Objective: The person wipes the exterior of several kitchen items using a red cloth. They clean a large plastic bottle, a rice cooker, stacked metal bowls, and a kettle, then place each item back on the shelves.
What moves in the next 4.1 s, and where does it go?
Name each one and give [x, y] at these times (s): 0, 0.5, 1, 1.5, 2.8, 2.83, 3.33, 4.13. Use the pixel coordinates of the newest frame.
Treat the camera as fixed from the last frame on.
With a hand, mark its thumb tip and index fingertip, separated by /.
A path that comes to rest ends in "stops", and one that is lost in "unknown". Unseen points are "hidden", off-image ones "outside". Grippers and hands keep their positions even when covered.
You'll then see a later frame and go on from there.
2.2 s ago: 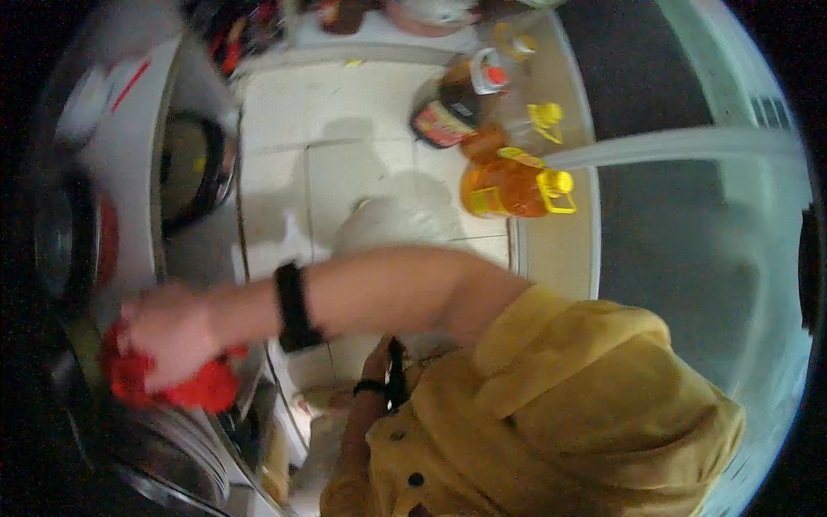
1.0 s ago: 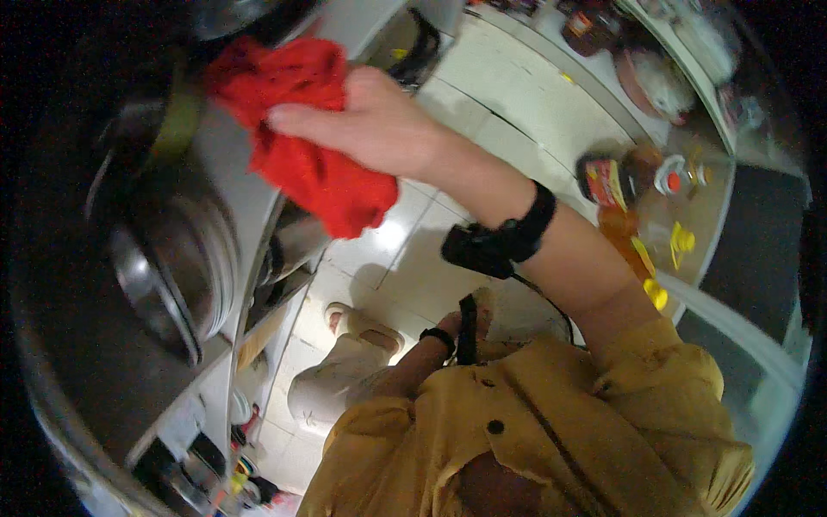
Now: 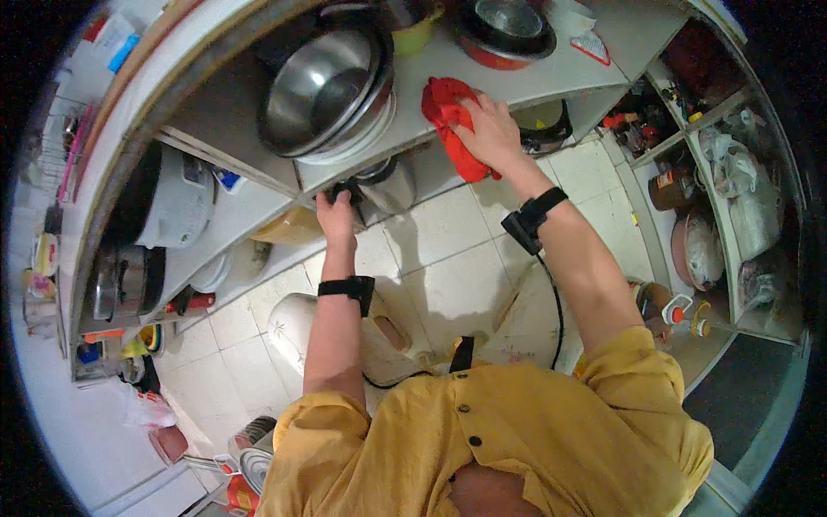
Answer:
red cloth: [452, 127] [461, 127] [437, 180] [473, 194] [462, 192] [462, 191] [473, 195] [536, 215]
steel kettle with black lid: [381, 181] [393, 179] [419, 210] [443, 197] [434, 193] [432, 193] [439, 198] [438, 205]
left hand: [344, 191]/[338, 185] [385, 194]/[375, 196] [428, 229]/[424, 228] [455, 230]/[454, 230] [446, 226]/[450, 227] [446, 226]/[450, 229] [446, 231]/[439, 239] [467, 299]/[464, 294]
right hand: [455, 126]/[462, 100] [461, 128]/[463, 101] [471, 196]/[447, 163] [481, 197]/[482, 166] [477, 190]/[465, 188] [472, 186]/[463, 183] [471, 173]/[462, 175] [532, 197]/[531, 197]

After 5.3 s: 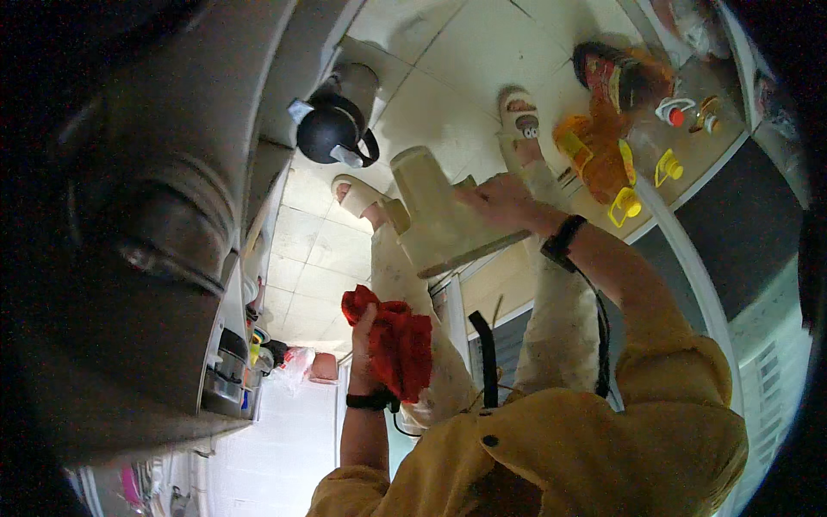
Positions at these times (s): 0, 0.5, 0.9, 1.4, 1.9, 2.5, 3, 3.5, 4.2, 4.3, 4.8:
red cloth: [394, 343] [402, 393] [388, 414] [377, 472] outside outside outside outside outside outside outside
cream plastic strawberry stool: [446, 217] [507, 282] [479, 297] [487, 345] outside outside outside outside outside outside outside
left hand: [377, 311]/[398, 305] [396, 348]/[404, 310] [373, 369]/[367, 333] [374, 459]/[361, 429] outside/[370, 514] outside outside outside outside outside outside
right hand: [462, 199]/[485, 208] [603, 156]/[564, 169] [583, 135]/[539, 147] [598, 162]/[549, 159] outside/[629, 448] [794, 238]/[655, 160] unknown

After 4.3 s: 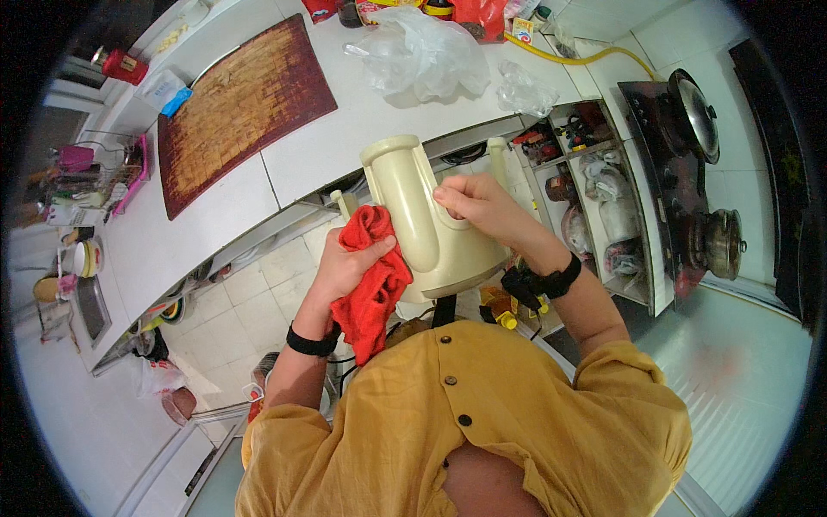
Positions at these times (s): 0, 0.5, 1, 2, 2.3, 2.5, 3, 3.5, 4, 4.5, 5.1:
red cloth: [371, 282] [322, 272] [330, 276] [352, 265] [357, 264] [383, 273] [383, 289] [379, 268] [376, 275] [386, 265] [386, 236]
cream plastic strawberry stool: [433, 226] [425, 217] [419, 214] [438, 220] [444, 214] [473, 217] [458, 256] [426, 278] [401, 300] [409, 297] [409, 297]
left hand: [393, 238]/[390, 230] [321, 224]/[331, 207] [340, 219]/[339, 209] [359, 208]/[364, 199] [362, 206]/[378, 204] [395, 229]/[400, 219] [402, 261]/[402, 257] [388, 241]/[388, 243] [383, 251]/[384, 253] [394, 243]/[396, 242] [370, 215]/[378, 198]
right hand: [433, 200]/[451, 221] [510, 156]/[487, 171] [511, 153]/[486, 163] [510, 172]/[487, 173] [523, 186]/[501, 175] [541, 218]/[529, 183] [509, 232]/[500, 235] [447, 249]/[447, 254] [416, 284]/[421, 288] [422, 270]/[426, 275] [428, 226]/[437, 226]

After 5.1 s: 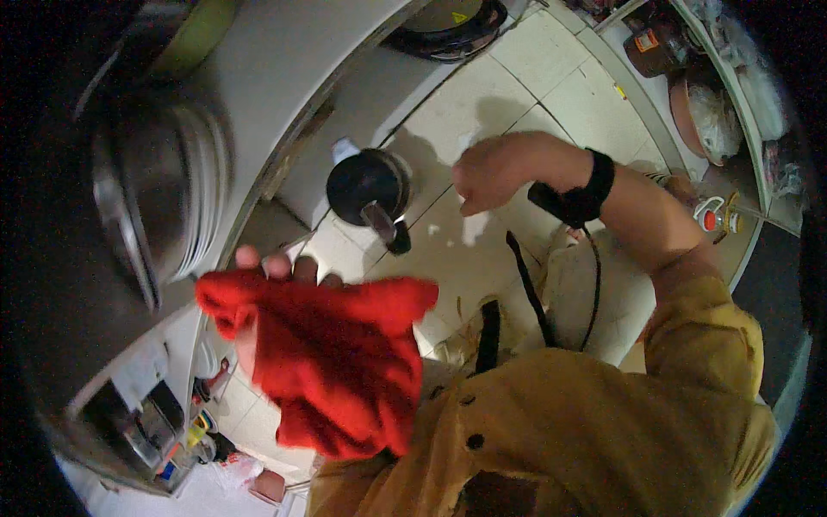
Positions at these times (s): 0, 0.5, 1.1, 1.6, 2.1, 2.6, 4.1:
red cloth: [333, 359] [439, 192] [416, 175] [418, 190] [399, 169] [367, 165] [431, 166]
left hand: [238, 323]/[241, 243] [294, 240]/[303, 192] [409, 203]/[409, 205] [374, 222]/[390, 232] [370, 229]/[383, 242] [391, 207]/[407, 219] [385, 217]/[394, 219]
right hand: [466, 208]/[487, 198] [425, 167]/[396, 117] [398, 158]/[393, 129] [405, 165]/[397, 152] [395, 150]/[382, 143] [356, 216]/[339, 187] [418, 144]/[416, 130]

